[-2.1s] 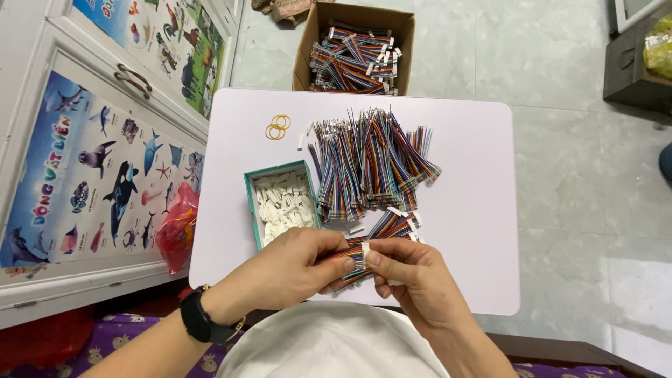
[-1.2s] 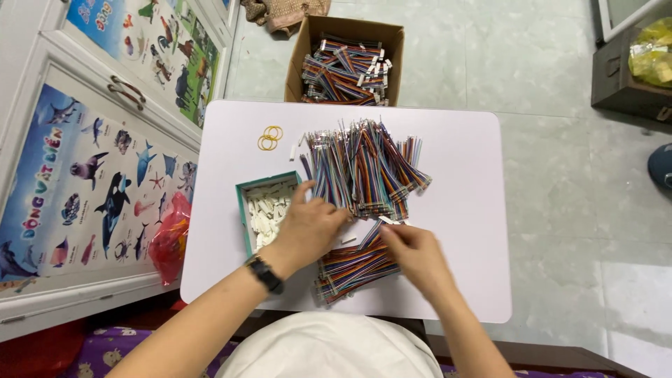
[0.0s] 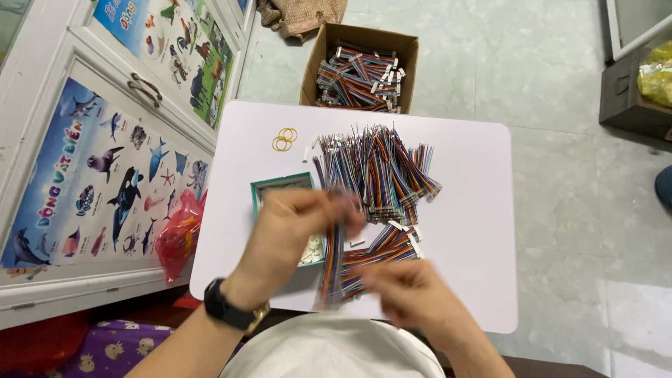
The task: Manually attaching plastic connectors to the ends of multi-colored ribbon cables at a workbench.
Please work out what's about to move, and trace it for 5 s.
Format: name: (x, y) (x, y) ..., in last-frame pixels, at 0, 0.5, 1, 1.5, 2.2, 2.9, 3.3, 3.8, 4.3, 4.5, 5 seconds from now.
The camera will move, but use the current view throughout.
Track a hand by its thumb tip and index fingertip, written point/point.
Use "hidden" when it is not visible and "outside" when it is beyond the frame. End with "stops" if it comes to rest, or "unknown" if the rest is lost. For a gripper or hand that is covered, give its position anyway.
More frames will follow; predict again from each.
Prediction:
multicolored ribbon cable: (333, 255) (333, 293) (340, 287) (333, 285) (314, 305) (304, 297) (308, 292) stops
white plastic connector: hidden hidden hidden hidden (360, 270) (372, 278) (374, 280) (373, 272) stops
left hand: (343, 207)/(356, 203) (366, 262)/(371, 267) (362, 250)/(373, 259) (362, 246)/(373, 250) (356, 285)/(364, 291) (356, 293)/(357, 301) (357, 288)/(356, 299) (361, 282)/(357, 293) (355, 287)/(352, 295) stops
right hand: (367, 282)/(354, 287) (383, 239)/(364, 246) (379, 228)/(366, 234) (382, 225)/(364, 233) (374, 271)/(363, 265) (383, 284)/(371, 273) (386, 282)/(373, 271) (383, 278)/(373, 270) (377, 285)/(370, 276) (380, 282)/(374, 271) (378, 281)/(372, 271)

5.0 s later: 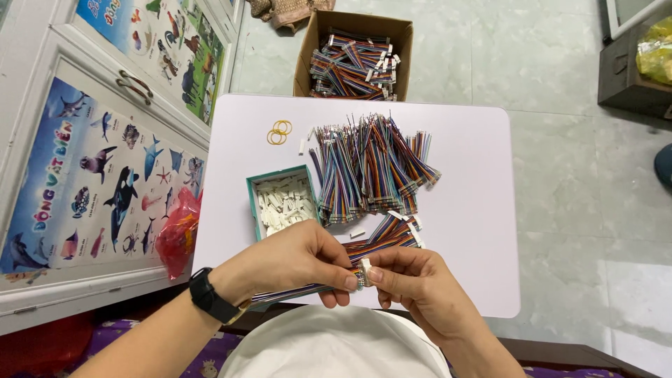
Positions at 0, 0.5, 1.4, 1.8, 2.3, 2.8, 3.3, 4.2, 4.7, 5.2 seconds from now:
multicolored ribbon cable: (299, 290) (298, 290) (299, 289) (299, 287) (298, 286) (310, 281) (310, 283) (312, 269) (309, 267) (318, 257)
white plastic connector: (366, 270) (367, 268) (366, 273) (366, 263) (362, 272) (367, 263) (373, 252) (371, 251) (366, 254) (363, 246)
left hand: (351, 287)/(350, 294) (353, 284)/(352, 291) (354, 284)/(352, 294) (359, 279)/(356, 291) (353, 281)/(349, 291) (357, 269)/(352, 283) (353, 253)/(360, 263) (352, 258)/(353, 272) (356, 263)/(353, 278) (349, 261)/(340, 271)
right hand: (373, 278)/(366, 268) (373, 276)/(367, 266) (370, 282)/(365, 274) (373, 273)/(365, 265) (366, 280)/(361, 272) (372, 271)/(364, 260) (379, 260)/(370, 250) (374, 264)/(368, 256) (369, 262)/(363, 256) (368, 256)/(362, 248)

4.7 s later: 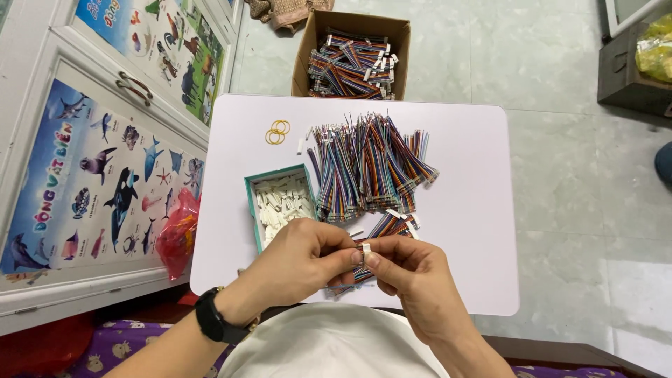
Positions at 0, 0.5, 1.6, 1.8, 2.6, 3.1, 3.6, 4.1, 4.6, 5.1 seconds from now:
multicolored ribbon cable: (310, 265) (319, 255) (306, 250) (312, 248) (308, 249) (316, 264) (350, 258) (360, 248) hidden hidden
multicolored ribbon cable: hidden hidden hidden hidden hidden hidden hidden hidden (334, 200) (371, 199)
white plastic connector: (366, 252) (364, 244) (372, 239) (375, 238) (371, 238) (370, 249) (399, 243) (392, 216) hidden hidden
left hand: (357, 260)/(354, 275) (350, 259)/(340, 269) (360, 261)/(366, 248) (359, 265)/(355, 265) (352, 261)/(349, 267) (353, 256)/(343, 261) (356, 243)/(351, 250) (335, 214)/(334, 207) (326, 229)/(335, 209) (301, 216)/(306, 224)
right hand: (369, 260)/(363, 254) (369, 253)/(363, 246) (386, 241)/(376, 236) (387, 239)/(379, 236) (378, 246)/(371, 238) (377, 257)/(369, 248) (402, 248)/(396, 246) (392, 225)/(391, 225) (355, 226)/(349, 240) (382, 228)/(364, 230)

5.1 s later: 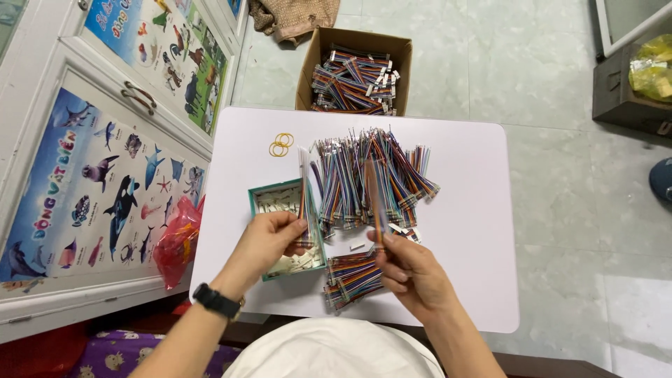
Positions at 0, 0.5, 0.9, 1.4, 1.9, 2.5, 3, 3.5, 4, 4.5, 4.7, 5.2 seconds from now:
multicolored ribbon cable: (376, 208) (358, 217) (339, 229) (331, 286) (332, 295) (315, 298) (317, 311) (306, 301) (305, 294) (307, 290) (306, 291) (312, 278)
multicolored ribbon cable: (306, 205) (332, 204) stops
white plastic connector: hidden hidden hidden hidden hidden (379, 257) (364, 276) (373, 282) (370, 278) (368, 278) (365, 281) (369, 265)
left hand: (306, 223)/(311, 231) (362, 237)/(367, 245) (333, 194)/(349, 197) (369, 255)/(376, 260) (369, 257)/(378, 265) (354, 271)/(364, 273) (359, 295)/(368, 300) (354, 294)/(354, 302) (355, 288)/(354, 297) (355, 287)/(351, 295) (358, 291)/(352, 299) (355, 279)/(350, 295)
right hand: (386, 237)/(368, 238) (356, 266)/(358, 278) (352, 287)/(346, 295) (387, 229)/(365, 235) (382, 232)/(366, 238) (385, 264)/(373, 236) (375, 287)/(363, 274) (383, 282)/(370, 276) (379, 282)/(372, 277) (374, 285)/(369, 278) (370, 287)/(365, 282) (373, 275)/(365, 267)

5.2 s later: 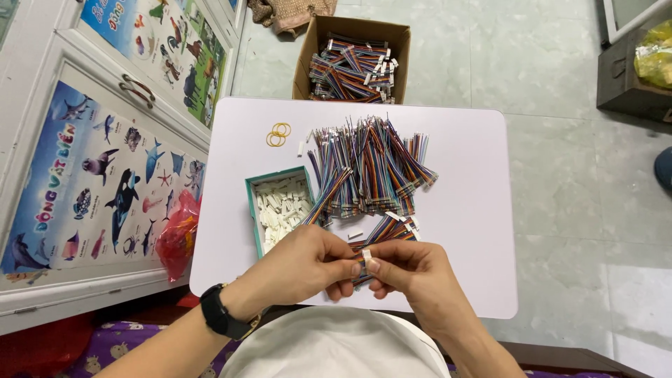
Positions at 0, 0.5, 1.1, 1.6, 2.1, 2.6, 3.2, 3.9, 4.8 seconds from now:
multicolored ribbon cable: (310, 273) (309, 273) (324, 273) (371, 254) hidden hidden hidden hidden hidden
multicolored ribbon cable: (328, 195) (328, 195) (328, 195) (288, 165) (222, 188) (240, 184) (266, 158) (313, 164) (294, 250)
left hand: (353, 273)/(349, 289) (348, 267)/(354, 282) (355, 262)/(352, 270) (279, 192)/(286, 197) (234, 224)/(244, 229) (250, 226)/(264, 230) (280, 215)/(289, 207) (317, 216)/(328, 206) (337, 221)/(349, 225)
right hand: (372, 268)/(364, 261) (367, 270)/(361, 261) (383, 265)/(377, 258) (335, 226)/(329, 219) (256, 254)/(279, 255) (290, 178)/(286, 203) (310, 186)/(298, 213) (322, 227)/(320, 239) (344, 195)/(330, 203)

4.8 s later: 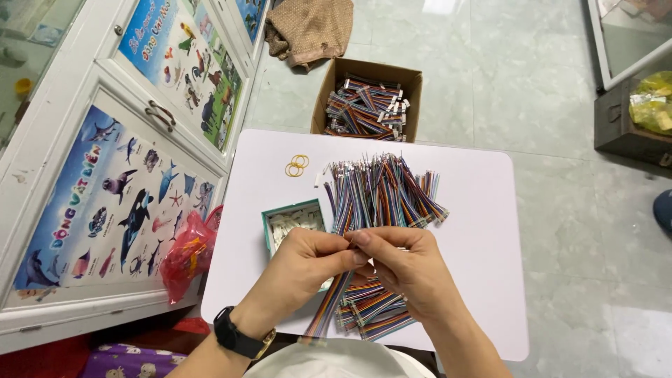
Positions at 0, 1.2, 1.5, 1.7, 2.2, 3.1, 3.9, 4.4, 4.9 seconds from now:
multicolored ribbon cable: (330, 296) (318, 315) (317, 311) (310, 307) (310, 301) (309, 294) (315, 299) (316, 291) (332, 288)
white plastic connector: hidden (357, 263) (356, 272) (371, 275) (375, 278) (370, 271) (372, 271) stops
left hand: (358, 260)/(369, 264) (359, 285)/(367, 289) (358, 291)/(365, 296) (360, 290)/(363, 299) (362, 287)/(360, 299) (358, 284)/(355, 295) (359, 286)/(362, 298) (364, 278)/(359, 289) (359, 263)/(360, 276)
right hand: (366, 234)/(350, 240) (368, 263)/(355, 254) (369, 280)/(356, 273) (381, 275)/(368, 270) (386, 275)/(372, 271) (379, 274)/(370, 270) (376, 282)/(369, 274) (377, 276)/(372, 268) (382, 274)/(376, 269)

